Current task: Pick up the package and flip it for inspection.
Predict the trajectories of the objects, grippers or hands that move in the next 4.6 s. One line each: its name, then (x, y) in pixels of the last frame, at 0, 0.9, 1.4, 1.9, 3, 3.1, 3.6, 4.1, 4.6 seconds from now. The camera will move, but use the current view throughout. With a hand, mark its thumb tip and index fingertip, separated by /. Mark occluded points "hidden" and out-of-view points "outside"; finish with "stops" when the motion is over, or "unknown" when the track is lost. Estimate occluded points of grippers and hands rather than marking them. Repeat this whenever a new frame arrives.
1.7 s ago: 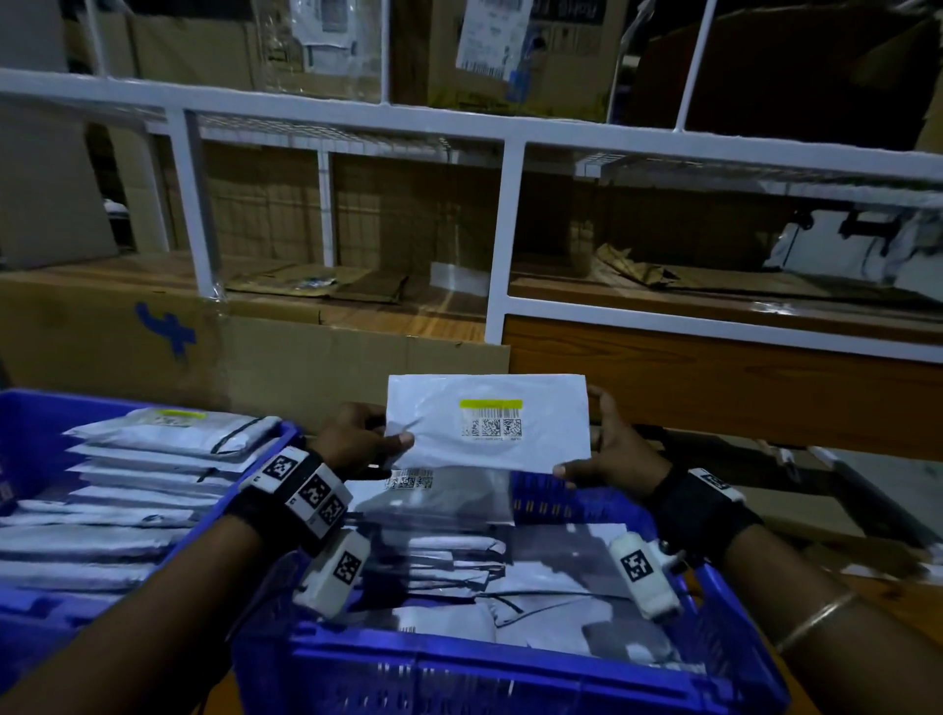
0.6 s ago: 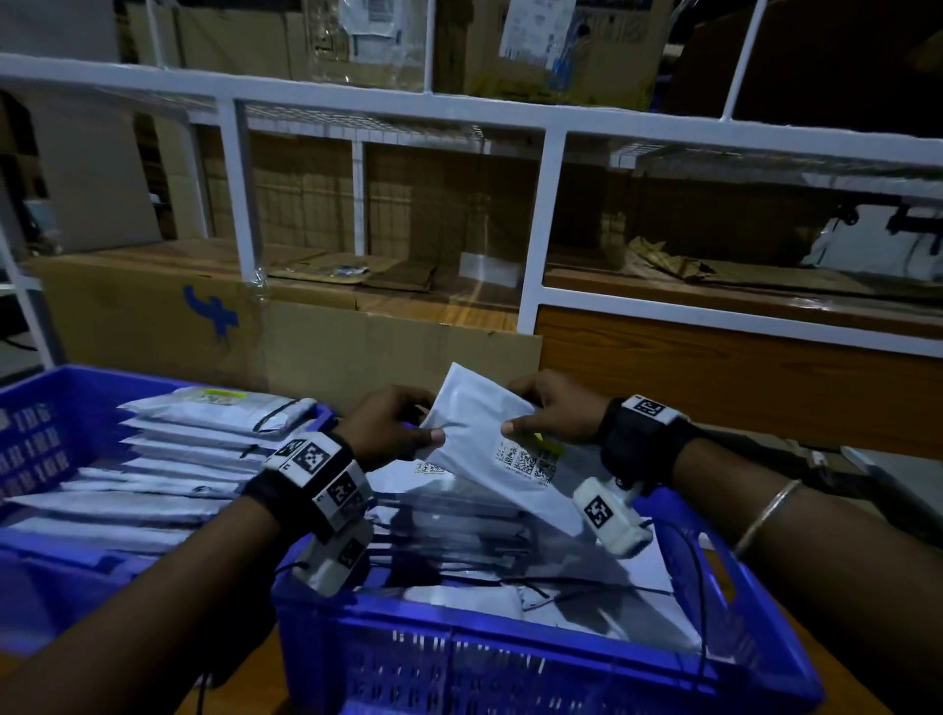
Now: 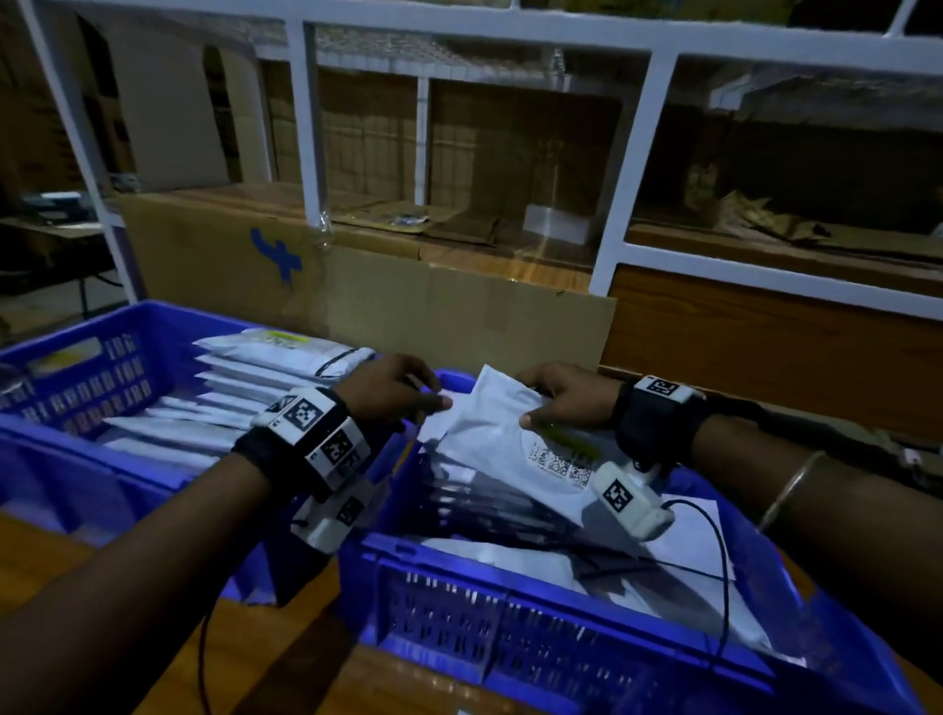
white mailer with yellow-striped label: (538, 454) (478, 564) (476, 566) (506, 565) stops
white mailer with black stripe and barcode: (681, 541) (681, 541) (681, 541) (681, 541) (681, 541) (681, 541) (637, 496) (658, 481) (733, 451)
left hand: (459, 408)/(439, 399) (446, 401)/(435, 412) (457, 390)/(448, 402) (499, 387)/(484, 397) (611, 399)/(593, 411) (611, 400)/(593, 412) (617, 411)/(602, 421) (618, 415)/(603, 424) (643, 415)/(626, 423)
right hand: (518, 422)/(506, 409) (455, 542)/(437, 506) (514, 591)/(471, 550) (534, 546)/(531, 519) (624, 548)/(618, 510) (618, 535)/(618, 500) (629, 527)/(631, 493) (660, 498)/(657, 480) (738, 451)/(724, 435)

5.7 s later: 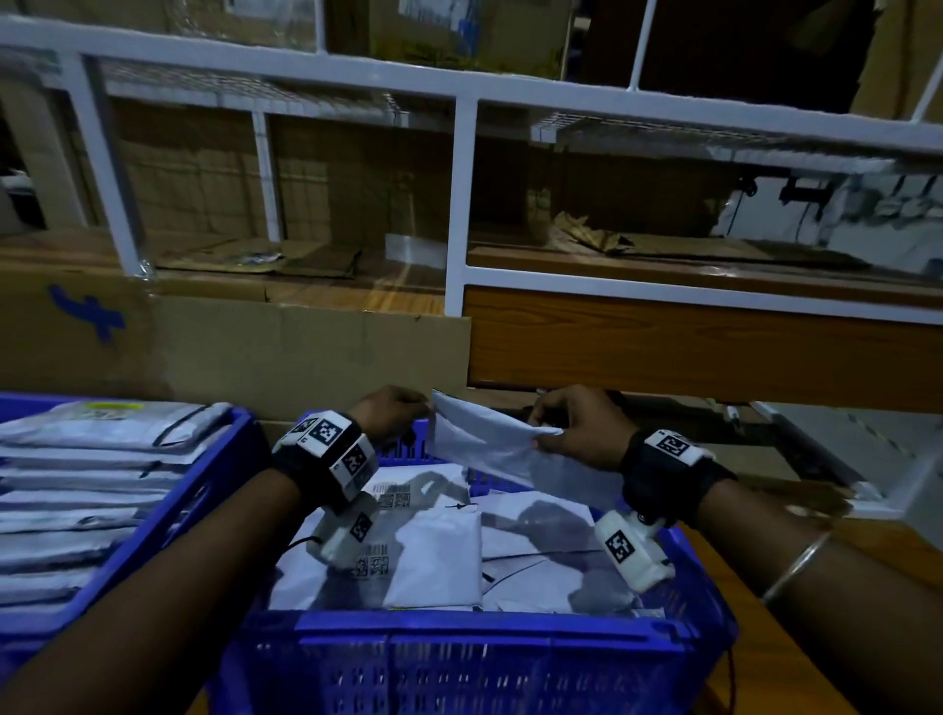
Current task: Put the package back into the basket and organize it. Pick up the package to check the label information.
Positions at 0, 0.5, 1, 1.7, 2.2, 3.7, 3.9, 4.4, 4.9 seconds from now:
white mailer with black stripe and barcode: (516, 448) (473, 452) (480, 472) (464, 480) (423, 496) (344, 527) (342, 517) (363, 434) (384, 410)
white mailer with plain barcode label: (405, 560) (387, 574) (387, 574) (387, 574) (387, 574) hidden hidden hidden hidden
left hand: (428, 406)/(431, 423) (418, 435)/(409, 397) (404, 431)/(405, 402) (393, 423)/(381, 427) (355, 411)/(348, 420) (339, 426)/(328, 440) (346, 416)/(334, 432) (350, 418)/(345, 424) (359, 460)/(361, 449)
right hand: (535, 439)/(533, 434) (505, 487)/(504, 464) (490, 442)/(487, 422) (479, 436)/(476, 428) (454, 457)/(448, 453) (378, 562)/(383, 502) (380, 558)/(380, 502) (389, 479)/(393, 445) (403, 453)/(404, 433)

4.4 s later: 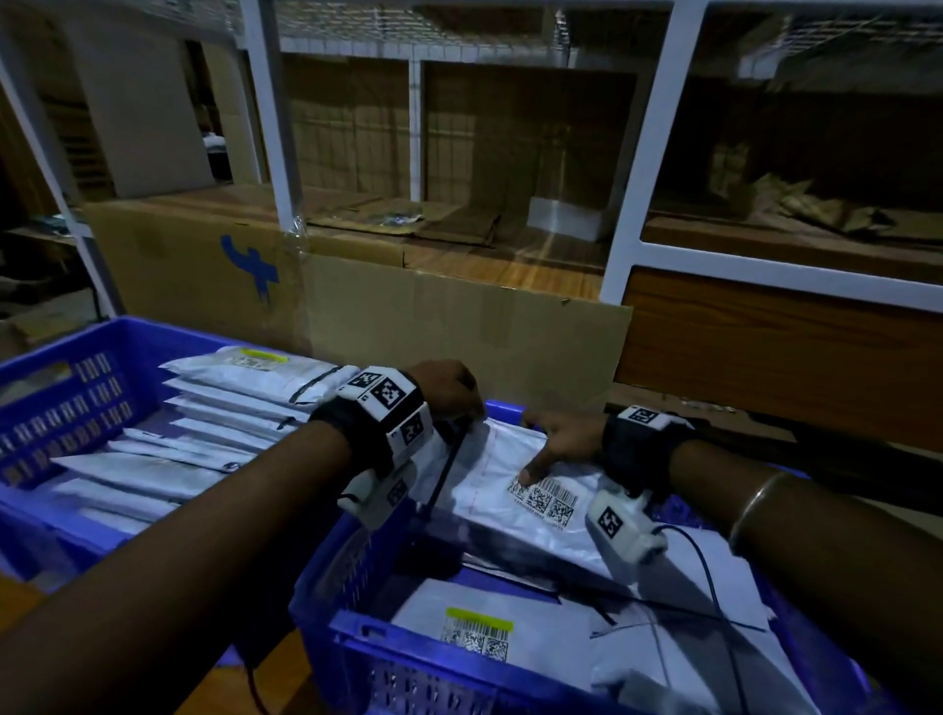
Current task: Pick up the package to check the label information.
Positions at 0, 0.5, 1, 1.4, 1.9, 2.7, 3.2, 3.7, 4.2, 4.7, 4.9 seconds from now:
white mailer with black stripe and barcode: (523, 494) (528, 470) (511, 463) (522, 463) (529, 460) (566, 479) (563, 471) (554, 465) (532, 459) (513, 455) (511, 448)
left hand: (476, 409)/(469, 413) (478, 453)/(481, 439) (494, 427)/(482, 429) (495, 440)/(483, 437) (504, 438)/(499, 437) (536, 455)/(520, 454) (531, 462)/(516, 450) (516, 448)/(508, 445) (497, 441)/(495, 440) (477, 427)/(477, 430) (469, 416)/(470, 417)
right hand: (511, 486)/(516, 442) (528, 456)/(531, 432) (516, 490)/(554, 471) (538, 507)/(559, 472) (532, 494)/(553, 464) (630, 533)/(628, 517) (608, 523)/(627, 507) (576, 464)/(585, 433) (552, 501)/(548, 465) (544, 474)/(535, 454) (548, 460)/(536, 434)

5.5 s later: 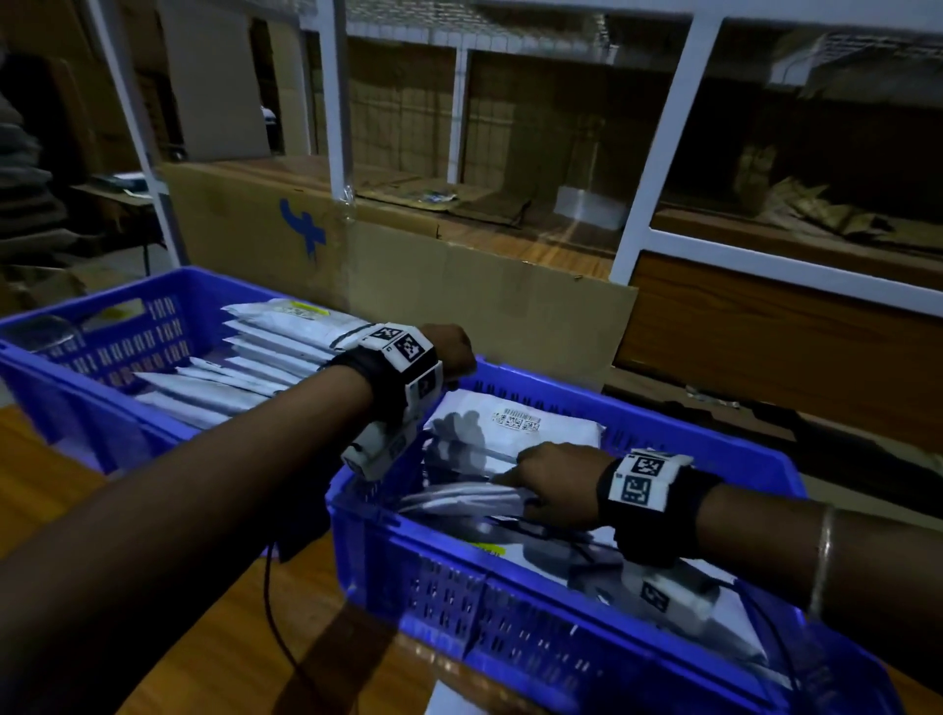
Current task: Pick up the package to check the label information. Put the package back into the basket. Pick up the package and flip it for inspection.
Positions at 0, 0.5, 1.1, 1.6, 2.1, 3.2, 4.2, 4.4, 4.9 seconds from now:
white mailer with black stripe and barcode: (486, 501) (484, 537) (489, 538) (490, 543) (512, 542) stops
white mailer with yellow label and black stripe: (656, 513) (656, 513) (656, 513) (656, 513) (656, 513) (629, 515) (663, 493) (690, 459) (697, 423)
left hand: (461, 366)/(459, 376) (476, 385)/(464, 392) (486, 382)/(475, 389) (492, 388)/(481, 394) (552, 403)/(541, 411) (624, 422)/(614, 429) (619, 428)/(609, 435) (621, 429)/(608, 437) (626, 388)/(604, 398)
right hand: (520, 504)/(496, 484) (508, 554)/(495, 557) (503, 557)/(500, 519) (498, 554)/(493, 529) (594, 499)/(589, 507) (643, 535)/(658, 519) (702, 486)/(689, 472) (735, 454)/(724, 435) (708, 421)/(706, 405)

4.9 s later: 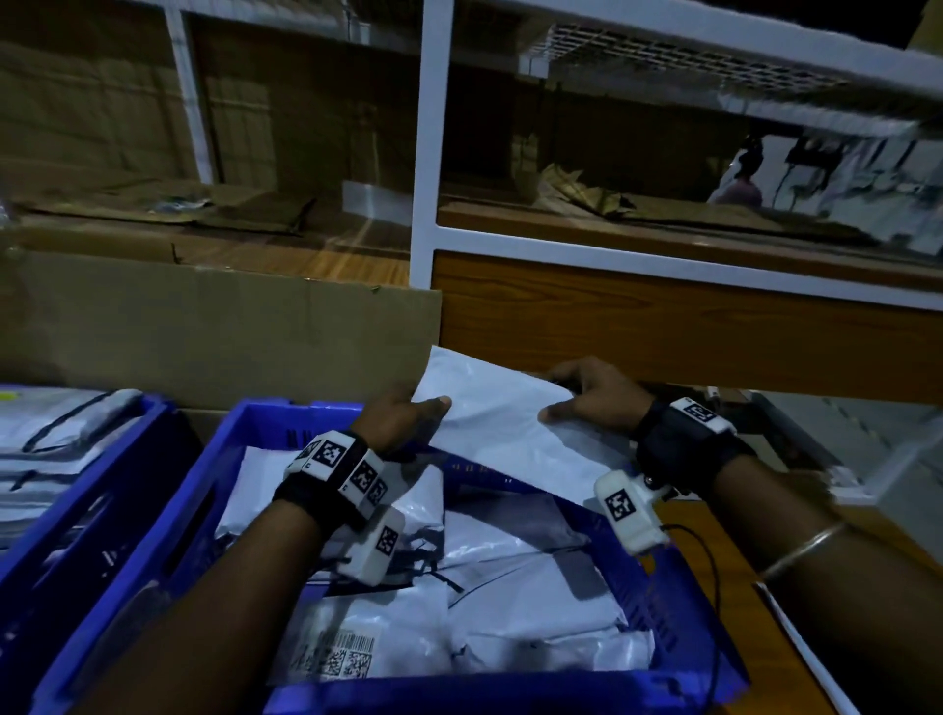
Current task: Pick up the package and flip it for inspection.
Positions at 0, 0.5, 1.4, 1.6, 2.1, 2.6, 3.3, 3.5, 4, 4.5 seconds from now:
white mailer with yellow label and black stripe: (523, 426) (455, 420) (454, 440) (449, 445) (424, 470) (329, 593) (309, 637) stops
padded white mailer with barcode label: (280, 489) (377, 552) (364, 552) (364, 552) (364, 552) (364, 552) (364, 552) (364, 552) (321, 544) (331, 476)
left hand: (452, 401)/(432, 418) (401, 366)/(416, 409) (393, 422)/(393, 391) (408, 410)/(395, 392) (372, 406)/(362, 387) (252, 413)/(245, 409) (250, 440)/(240, 444) (247, 435)/(236, 440) (243, 435)/(231, 441) (225, 422)/(220, 431)
right hand: (534, 417)/(529, 399) (516, 433)/(491, 419) (468, 428)/(470, 415) (469, 433)/(469, 432) (425, 443)/(421, 433) (318, 562)/(297, 531) (294, 632)/(291, 585) (290, 546)/(290, 510) (324, 543)/(338, 510) (346, 461)/(329, 425)

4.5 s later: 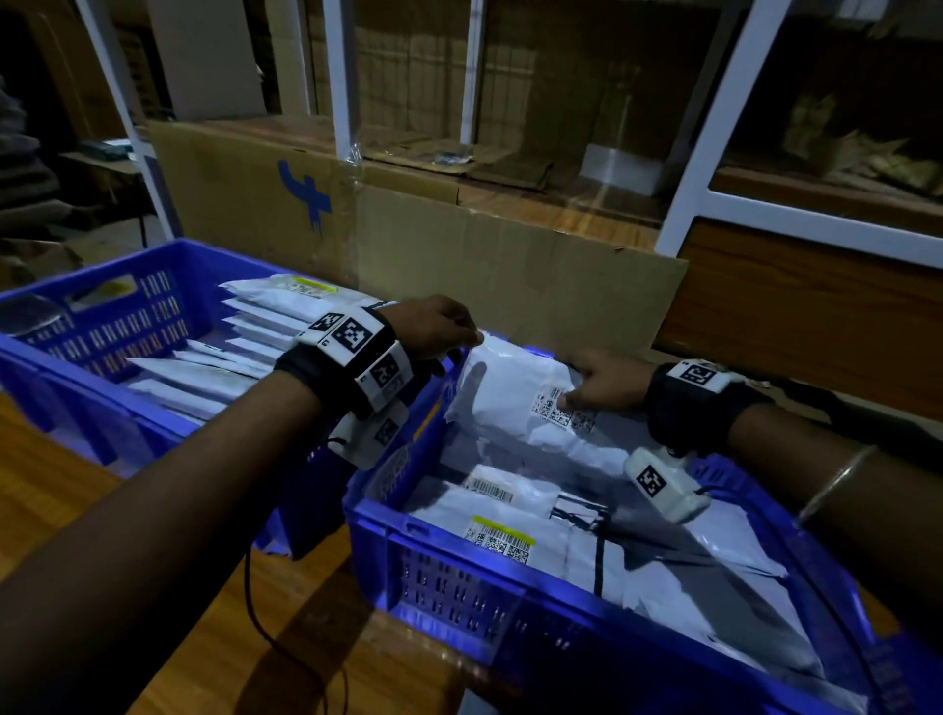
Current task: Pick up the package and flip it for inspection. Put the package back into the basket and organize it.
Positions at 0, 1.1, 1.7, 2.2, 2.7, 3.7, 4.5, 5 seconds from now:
padded white mailer with barcode label: (548, 408) (506, 521) (503, 523) (547, 537) stops
glossy white mailer with black stripe: (714, 504) (714, 504) (714, 504) (714, 504) (714, 504) (667, 499) (675, 506) (735, 476)
left hand: (480, 338)/(471, 345) (479, 336)/(468, 344) (493, 331)/(480, 341) (588, 348)/(569, 358) (667, 394)/(645, 401) (657, 401)/(643, 414) (658, 406)/(642, 418) (657, 413)/(644, 421)
right hand: (556, 402)/(544, 367) (513, 526)/(502, 493) (519, 562)/(476, 474) (560, 508)/(534, 452) (698, 501)/(699, 477) (661, 516)/(672, 503) (663, 517)/(680, 490) (726, 473)/(727, 453)

